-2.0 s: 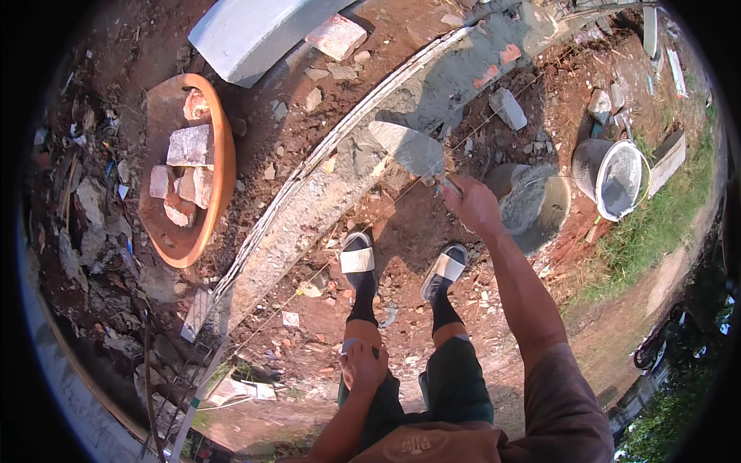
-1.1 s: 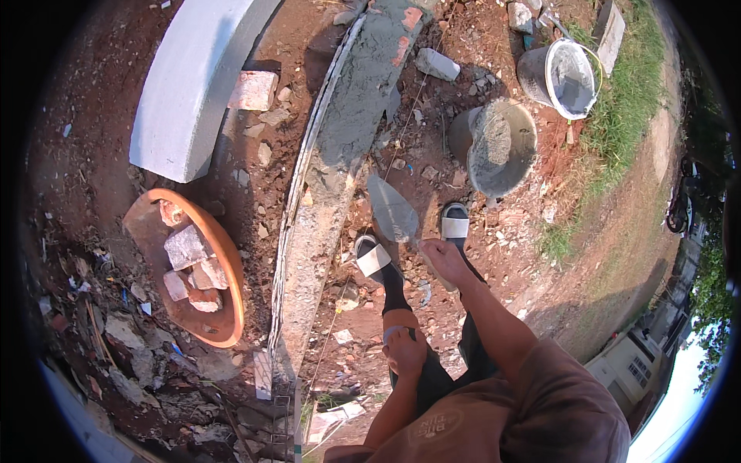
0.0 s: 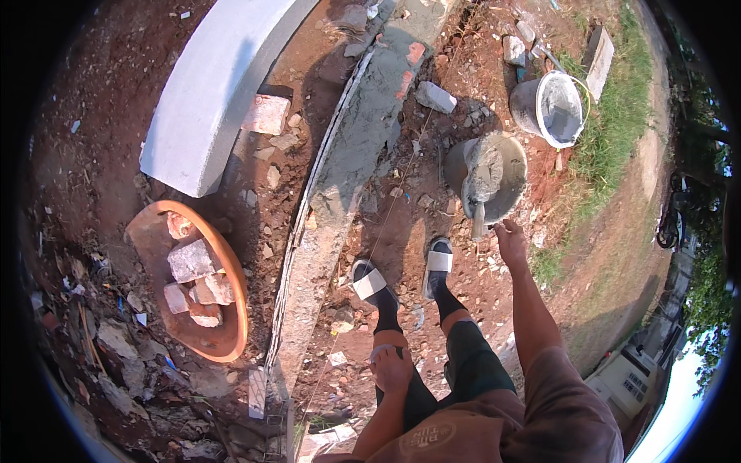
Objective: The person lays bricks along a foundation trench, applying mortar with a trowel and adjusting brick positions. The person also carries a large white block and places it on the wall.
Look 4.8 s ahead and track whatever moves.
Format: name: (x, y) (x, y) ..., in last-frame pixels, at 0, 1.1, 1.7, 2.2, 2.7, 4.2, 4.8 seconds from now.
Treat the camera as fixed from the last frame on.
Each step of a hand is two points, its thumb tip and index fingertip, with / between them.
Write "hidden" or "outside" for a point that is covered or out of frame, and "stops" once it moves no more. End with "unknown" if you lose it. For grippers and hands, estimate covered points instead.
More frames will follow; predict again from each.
left hand: (405, 350)/(391, 350) (295, 405)/(290, 395) (267, 382)/(268, 377) outside (189, 378)/(191, 377) (156, 226)/(166, 246) (149, 205)/(142, 235)
right hand: (498, 226)/(507, 221) (551, 303)/(547, 307) (590, 225)/(587, 230) (580, 201)/(575, 201) (557, 272)/(556, 271) outside (513, 74)/(509, 74)

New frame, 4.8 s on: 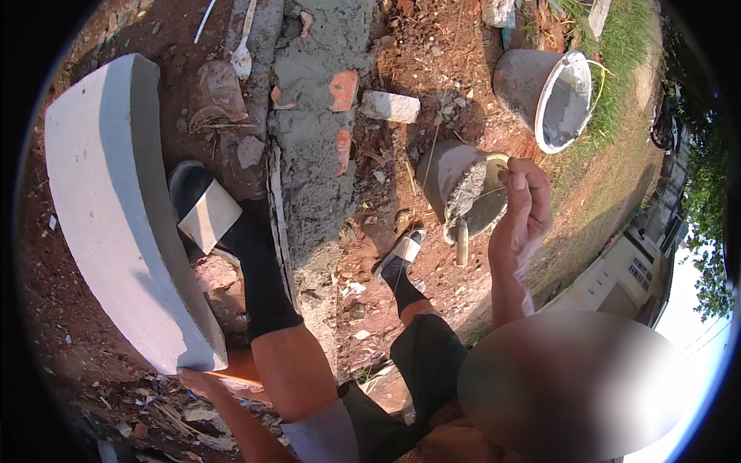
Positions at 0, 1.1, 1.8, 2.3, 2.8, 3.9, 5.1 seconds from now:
mortar trowel with wooden handle: (461, 229) (463, 207) (491, 217) (464, 213) (487, 242) (409, 39) (461, 210)
left hand: (175, 366)/(183, 375) (388, 297)/(351, 268) (382, 284)/(339, 257) (399, 293)/(356, 262) (391, 295)/(350, 265) (301, 328)/(271, 280) (352, 308)/(307, 265)
right hand: (518, 178)/(511, 164) (442, 226)/(444, 216) (473, 244)/(477, 237) (452, 244)/(452, 232) (470, 281)/(469, 278) (412, 72)/(383, 85) (445, 240)/(443, 238)

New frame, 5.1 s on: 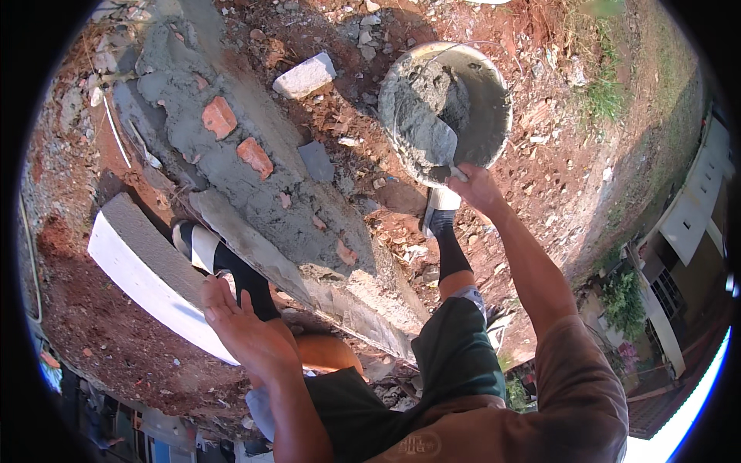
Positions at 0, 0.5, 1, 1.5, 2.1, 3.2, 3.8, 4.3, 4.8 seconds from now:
mortar trowel with wooden handle: (438, 141) (406, 167) (247, 134) (483, 154) (447, 142) (291, 181) (241, 102) (306, 217) (510, 127)
left hand: (207, 311)/(208, 282) (187, 327)/(188, 293) (176, 339)/(181, 305) (176, 340)/(180, 303) (185, 330)/(191, 295) (178, 329)/(184, 293) (184, 325)/(194, 291) (180, 317)/(190, 279) (187, 315)/(196, 278)
right hand: (451, 182)/(455, 178) (418, 230)/(418, 219) (247, 199)/(259, 186) (494, 217)/(505, 215) (464, 166)/(470, 158) (299, 233)/(311, 208) (257, 106)/(268, 126) (321, 228)/(321, 246) (507, 162)/(518, 157)

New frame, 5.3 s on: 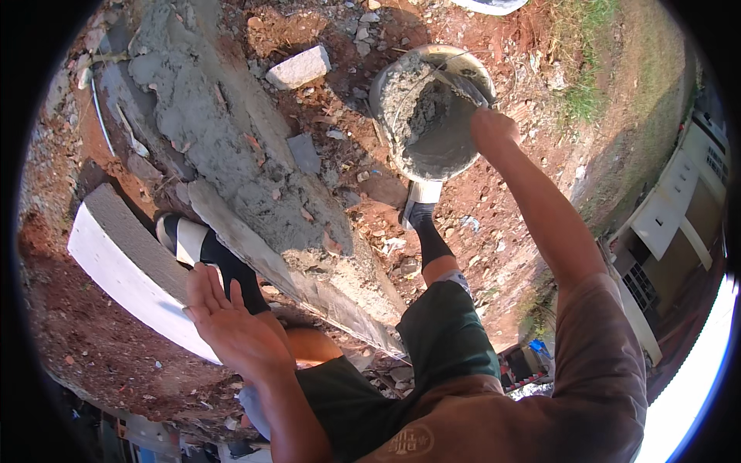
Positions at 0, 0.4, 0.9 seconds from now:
mortar trowel with wooden handle: (465, 93) (427, 140) (421, 143)
right hand: (480, 129)/(483, 124) (442, 172)/(444, 164) (432, 190)/(428, 183)

